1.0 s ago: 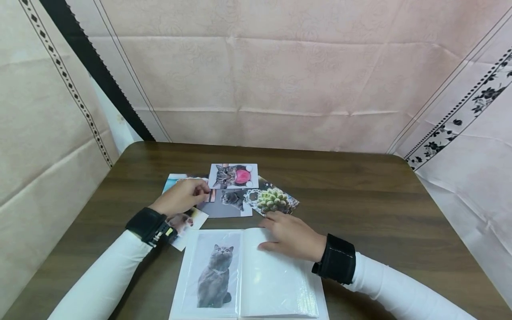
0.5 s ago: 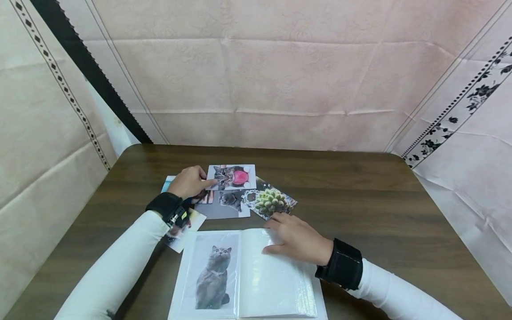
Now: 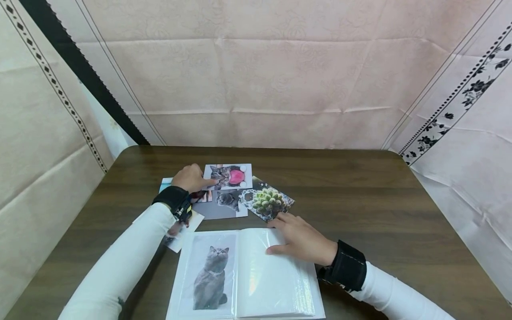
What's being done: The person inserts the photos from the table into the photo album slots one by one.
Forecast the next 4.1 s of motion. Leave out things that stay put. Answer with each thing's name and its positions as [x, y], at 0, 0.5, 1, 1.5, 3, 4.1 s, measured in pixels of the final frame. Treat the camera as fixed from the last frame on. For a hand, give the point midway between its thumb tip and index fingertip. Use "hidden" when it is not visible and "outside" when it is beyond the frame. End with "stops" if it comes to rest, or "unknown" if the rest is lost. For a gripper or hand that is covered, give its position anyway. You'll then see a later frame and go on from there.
photo of tabby cat with pink heart: [228, 176] [227, 175] [226, 176] [222, 175] [239, 188] [249, 194]
left hand: [207, 183] [206, 184] [208, 179] [203, 174] [217, 174] [226, 180]
right hand: [265, 241] [266, 242] [265, 241] [266, 241] [270, 230] [269, 228]

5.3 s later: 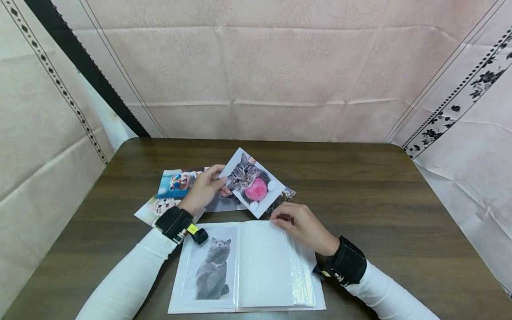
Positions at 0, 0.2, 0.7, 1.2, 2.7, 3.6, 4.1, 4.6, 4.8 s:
photo of tabby cat with pink heart: [251, 182] [252, 184] [252, 190] [252, 193] [255, 199] [259, 203] [259, 206] [260, 208] [260, 210]
left hand: [226, 173] [229, 176] [230, 177] [231, 178] [239, 178] [242, 182] [245, 185] stops
right hand: [270, 223] [270, 223] [275, 222] [279, 217] [278, 217] [278, 212] [278, 211] stops

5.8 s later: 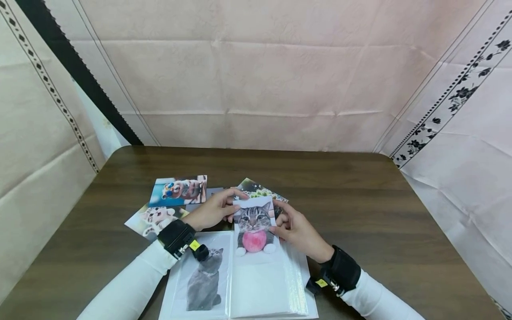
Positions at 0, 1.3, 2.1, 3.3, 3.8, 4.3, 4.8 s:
photo of tabby cat with pink heart: [254, 229] [255, 243] [255, 249] [256, 264] [255, 267] [255, 269] [251, 266]
left hand: [242, 203] [243, 211] [242, 216] [247, 225] [248, 226] [252, 227] [249, 222]
right hand: [270, 215] [270, 217] [270, 221] [269, 228] [269, 229] [268, 228] [264, 216]

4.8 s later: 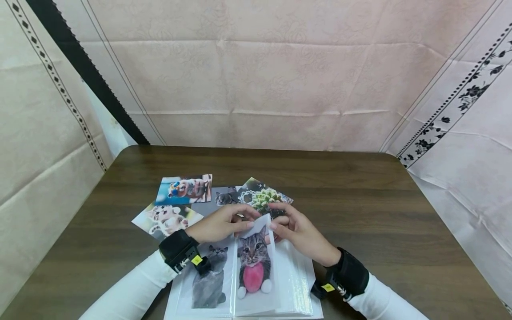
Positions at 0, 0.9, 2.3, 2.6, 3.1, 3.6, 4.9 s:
photo of tabby cat with pink heart: [255, 265] [237, 265] hidden hidden hidden hidden hidden
white plastic photo album page: [256, 267] [236, 267] [207, 273] stops
left hand: [254, 221] [234, 224] [213, 237] stops
right hand: [268, 216] [263, 232] [264, 238] [266, 236] [260, 230] [259, 214] [261, 190]

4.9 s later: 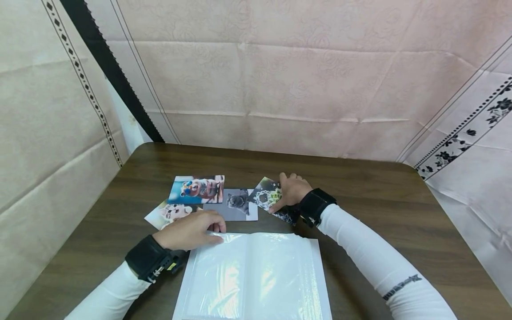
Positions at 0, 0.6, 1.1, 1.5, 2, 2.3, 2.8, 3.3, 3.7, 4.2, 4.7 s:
photo of green succulent: [273, 200] [276, 198] [276, 193] [269, 187] [252, 192] [248, 197] [246, 199] [247, 197] [247, 196] [243, 195] [236, 199]
left hand: [223, 238] [221, 236] [219, 238] [217, 237] [216, 237] [215, 238] [218, 237] [219, 235] [215, 236] [214, 232] [213, 232]
right hand: [273, 194] [273, 188] [274, 180] [274, 175] [263, 185] [260, 190] [258, 192] [260, 190] [259, 189] [257, 190] [250, 194]

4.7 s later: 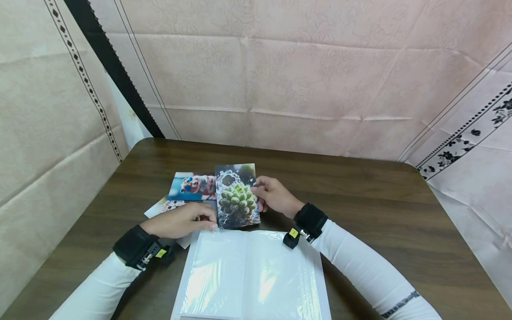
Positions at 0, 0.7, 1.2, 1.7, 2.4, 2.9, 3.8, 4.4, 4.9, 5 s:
photo of green succulent: [237, 196] [236, 194] [234, 198] [229, 199] [226, 203] stops
right hand: [251, 192] [250, 190] [249, 193] [244, 195] [243, 201] stops

